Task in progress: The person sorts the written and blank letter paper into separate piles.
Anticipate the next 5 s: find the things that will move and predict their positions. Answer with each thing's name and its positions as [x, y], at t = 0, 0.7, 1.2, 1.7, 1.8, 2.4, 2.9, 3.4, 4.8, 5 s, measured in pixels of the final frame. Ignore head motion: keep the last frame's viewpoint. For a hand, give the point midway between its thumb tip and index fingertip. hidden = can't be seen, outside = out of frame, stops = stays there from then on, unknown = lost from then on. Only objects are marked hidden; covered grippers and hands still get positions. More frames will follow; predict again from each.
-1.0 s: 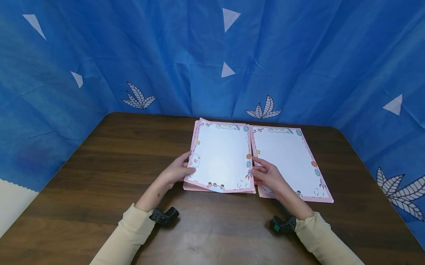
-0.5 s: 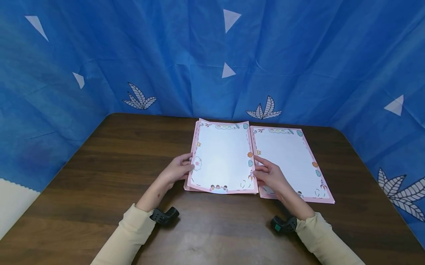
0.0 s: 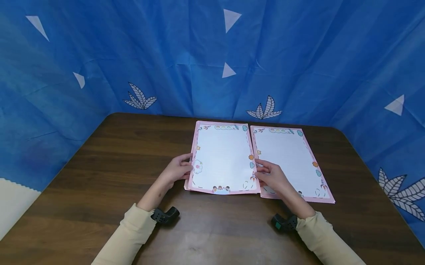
pink-bordered letter paper: [224, 157] [227, 155] [239, 155] [264, 156] [267, 158] [281, 159] [287, 161] stops
left hand: [191, 162] [195, 160] [208, 157] [233, 159] [238, 159] [255, 162] [261, 164] [262, 162] [263, 172] [263, 173]
right hand: [256, 167] [258, 163] [274, 162] [300, 166] [304, 166] [318, 168] [326, 168] [329, 170] [327, 177] [326, 177]

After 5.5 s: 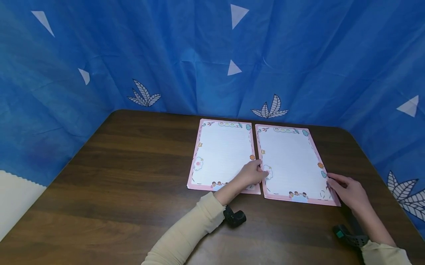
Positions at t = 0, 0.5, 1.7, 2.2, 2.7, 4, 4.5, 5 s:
left hand: [268, 171] [268, 172] [196, 152] [190, 154] [190, 155] [193, 157] [194, 157] [196, 157]
right hand: [332, 179] [333, 178] [269, 165] [254, 170] [253, 171] unknown

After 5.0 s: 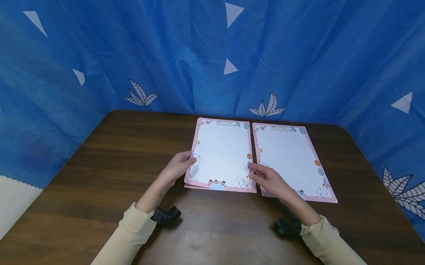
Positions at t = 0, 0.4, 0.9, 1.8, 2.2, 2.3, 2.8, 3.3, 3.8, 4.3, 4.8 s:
pink-bordered letter paper: [222, 151] [222, 151] [222, 151] [221, 149] [221, 151] [221, 151] [225, 153] [225, 154] [233, 152] [255, 154] [275, 154]
left hand: [194, 157] [196, 158] [197, 157] [189, 156] [189, 156] [190, 156] [193, 159] [193, 159] [201, 160] [223, 159] [245, 158]

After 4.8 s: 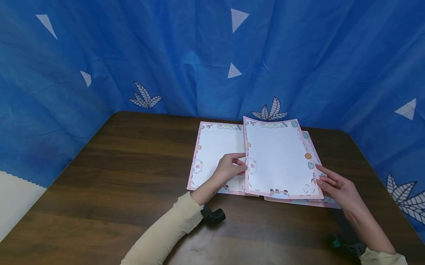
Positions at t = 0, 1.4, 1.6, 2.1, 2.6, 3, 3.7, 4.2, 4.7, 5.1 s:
pink-bordered letter paper: [278, 158] [293, 162] stops
left hand: [248, 161] [264, 166] [263, 167] [262, 168] [263, 170] [263, 169] [199, 147] [188, 155] [191, 158] [191, 158]
right hand: [319, 173] [339, 178] [338, 182] [334, 186] [332, 189] [332, 189] [298, 171] [254, 170] [252, 172] [251, 172]

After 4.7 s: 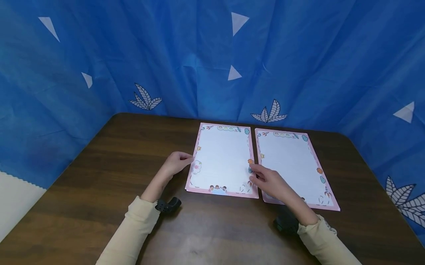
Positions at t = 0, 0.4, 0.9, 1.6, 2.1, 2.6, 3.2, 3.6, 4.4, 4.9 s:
pink-bordered letter paper: [224, 158] [224, 158] [224, 157] [224, 155] [223, 157] [226, 159] [227, 157] [232, 155] [262, 152] [282, 156]
left hand: [191, 159] [191, 160] [191, 158] [192, 157] [192, 157] [196, 160] [197, 159] [200, 158] [228, 155] [249, 162]
right hand: [251, 173] [250, 174] [250, 175] [253, 169] [256, 165] [256, 167] [259, 165] [265, 165] [298, 169] [320, 175]

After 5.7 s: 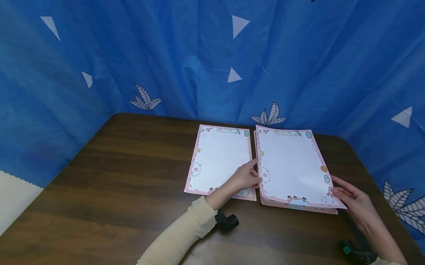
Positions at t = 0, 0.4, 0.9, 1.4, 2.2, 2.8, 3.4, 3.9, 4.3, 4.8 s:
left hand: [261, 170] [260, 172] [262, 175] [261, 174] [262, 174] [258, 167] [196, 155] [187, 156] stops
right hand: [333, 183] [330, 184] [333, 188] [332, 188] [332, 188] [335, 187] [284, 167] [251, 173] stops

